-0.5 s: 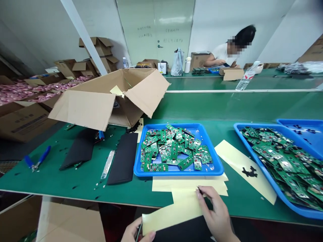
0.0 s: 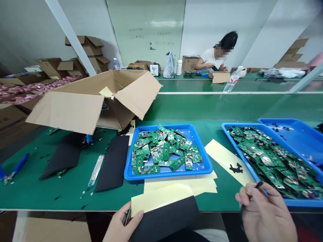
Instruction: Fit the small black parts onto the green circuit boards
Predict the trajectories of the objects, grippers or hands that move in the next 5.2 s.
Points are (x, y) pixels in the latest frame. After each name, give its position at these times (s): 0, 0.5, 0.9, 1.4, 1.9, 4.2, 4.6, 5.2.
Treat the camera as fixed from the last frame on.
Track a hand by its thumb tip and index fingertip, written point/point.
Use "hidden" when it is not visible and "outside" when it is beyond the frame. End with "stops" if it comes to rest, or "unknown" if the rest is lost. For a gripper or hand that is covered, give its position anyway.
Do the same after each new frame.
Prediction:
black foam sheet on yellow backing: (165, 214) (174, 201) (173, 190) (175, 185) stops
green circuit board: (127, 216) (151, 203) (166, 213) (169, 212) (175, 211) hidden (188, 215) (186, 220)
thin black foam strip: (254, 190) (218, 199) (197, 205) (200, 206) (188, 202) hidden (229, 192) (232, 210)
left hand: (142, 208)/(141, 201) (153, 198)/(153, 184) (163, 210)/(168, 188) (168, 189)/(171, 207) (183, 199)/(187, 201) unknown
right hand: (249, 188)/(254, 187) (191, 219)/(185, 206) (197, 207)/(190, 201) (202, 201)/(194, 196) (194, 204)/(186, 190) (221, 190)/(215, 184) (199, 181)/(194, 217) (191, 231)/(196, 234)

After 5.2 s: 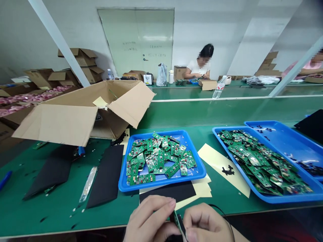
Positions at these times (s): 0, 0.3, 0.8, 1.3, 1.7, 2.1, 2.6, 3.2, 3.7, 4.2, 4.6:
green circuit board: (180, 227) (178, 224) (178, 224) (174, 218) (176, 219) (173, 220) (168, 223) (161, 220) (163, 220) (169, 221) (173, 201)
thin black foam strip: (221, 212) (219, 209) (182, 223) (188, 201) (178, 205) (172, 205) (172, 197) (172, 201) (172, 196) (175, 200) (175, 200)
left hand: (176, 228)/(178, 204) (178, 241)/(177, 208) outside/(177, 214) (173, 223)/(169, 199) (173, 216)/(168, 187) (167, 213)/(165, 191) (165, 208)/(166, 190) (159, 200)/(166, 193) (163, 201)/(170, 192) (176, 204)/(187, 221) (176, 204)/(187, 206)
right hand: (184, 236)/(191, 241) (183, 237)/(190, 239) (180, 223)/(189, 225) (184, 210)/(179, 179) (182, 200)/(174, 207) (184, 206)/(179, 212) (184, 192)/(176, 201) (176, 197)/(175, 203) (184, 195)/(176, 204) (181, 197)/(171, 202) (185, 200)/(167, 191)

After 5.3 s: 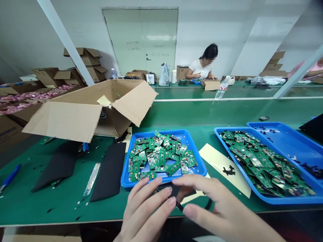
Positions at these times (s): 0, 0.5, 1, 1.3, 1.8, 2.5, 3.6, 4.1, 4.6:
green circuit board: (170, 198) (167, 199) (168, 206) (170, 207) (170, 202) (172, 196) (168, 214) (177, 200) hidden
thin black foam strip: (181, 208) (178, 213) (175, 213) (175, 212) (176, 200) (181, 198) (188, 221) (242, 185) (275, 162)
left hand: (162, 209)/(173, 204) (157, 213)/(168, 205) (161, 204)/(165, 196) (167, 209)/(169, 194) (177, 222)/(170, 189) (171, 197)/(179, 182) unknown
right hand: (185, 205)/(173, 183) (178, 228)/(167, 199) (179, 214)/(168, 199) (177, 216)/(167, 201) (175, 205)/(176, 210) (181, 194)/(175, 204) (173, 232)/(185, 217) unknown

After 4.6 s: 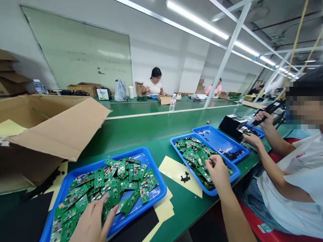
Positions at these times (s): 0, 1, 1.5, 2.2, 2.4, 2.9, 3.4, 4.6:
green circuit board: hidden (110, 230) outside outside outside outside outside outside
thin black foam strip: (212, 163) (150, 231) outside outside outside outside outside outside
left hand: (105, 215)/(112, 204) outside outside outside outside outside outside outside
right hand: (204, 157)/(205, 157) (139, 228)/(131, 230) outside/(130, 241) outside outside outside outside outside

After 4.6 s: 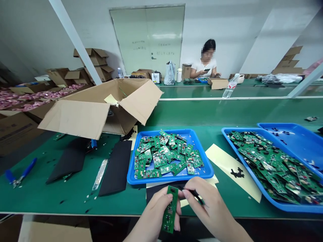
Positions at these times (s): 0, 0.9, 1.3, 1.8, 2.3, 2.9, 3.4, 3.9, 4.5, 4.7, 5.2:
green circuit board: (170, 210) (172, 210) (175, 204) (178, 207) (177, 194) (180, 196) (174, 196) (178, 200) (178, 200) (176, 199) (177, 192)
thin black foam strip: (194, 195) (180, 195) (181, 192) (181, 193) (183, 177) (204, 227) (186, 219) (187, 218) (181, 199) (180, 199) (183, 184)
left hand: (174, 191)/(177, 209) (177, 188)/(178, 211) (176, 187)/(179, 214) (180, 191)/(184, 217) (176, 198)/(184, 181) (173, 196)/(180, 185) (168, 195)/(177, 185) (180, 205)/(181, 188) (179, 216)/(185, 190) (178, 209)/(182, 187) (175, 198)/(187, 185)
right hand: (186, 191)/(184, 199) (184, 195)/(183, 205) (187, 189)/(184, 197) (186, 188)/(179, 192) (202, 170)/(194, 170) (187, 205)/(186, 222) (195, 193)/(183, 217) (186, 215)/(188, 233) (184, 198)/(187, 213) (182, 193)/(189, 211) (190, 184)/(186, 187)

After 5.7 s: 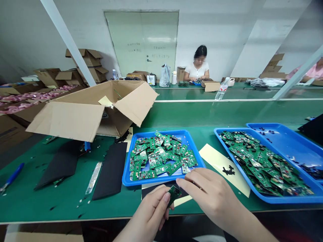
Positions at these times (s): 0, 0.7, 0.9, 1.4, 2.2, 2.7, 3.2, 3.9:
green circuit board: (173, 195) (177, 195) (177, 202) (174, 201) (179, 208) (178, 205) (175, 197) (179, 210)
thin black foam strip: (178, 188) (190, 191) (196, 222) (182, 209) (183, 215) (181, 205) (177, 196) hidden
left hand: (172, 195)/(175, 212) (174, 199)/(185, 189) (175, 212)/(179, 185) (168, 200)/(171, 193) (182, 218)/(179, 198) (178, 223)/(173, 184) (174, 205)/(181, 187) (176, 199)/(180, 193)
right hand: (189, 183)/(180, 187) (203, 188)/(223, 161) (211, 161)/(195, 167) (180, 213)/(186, 229) (184, 223)/outside (181, 212)/(192, 224) (183, 198)/(189, 215) (187, 189)/(185, 197)

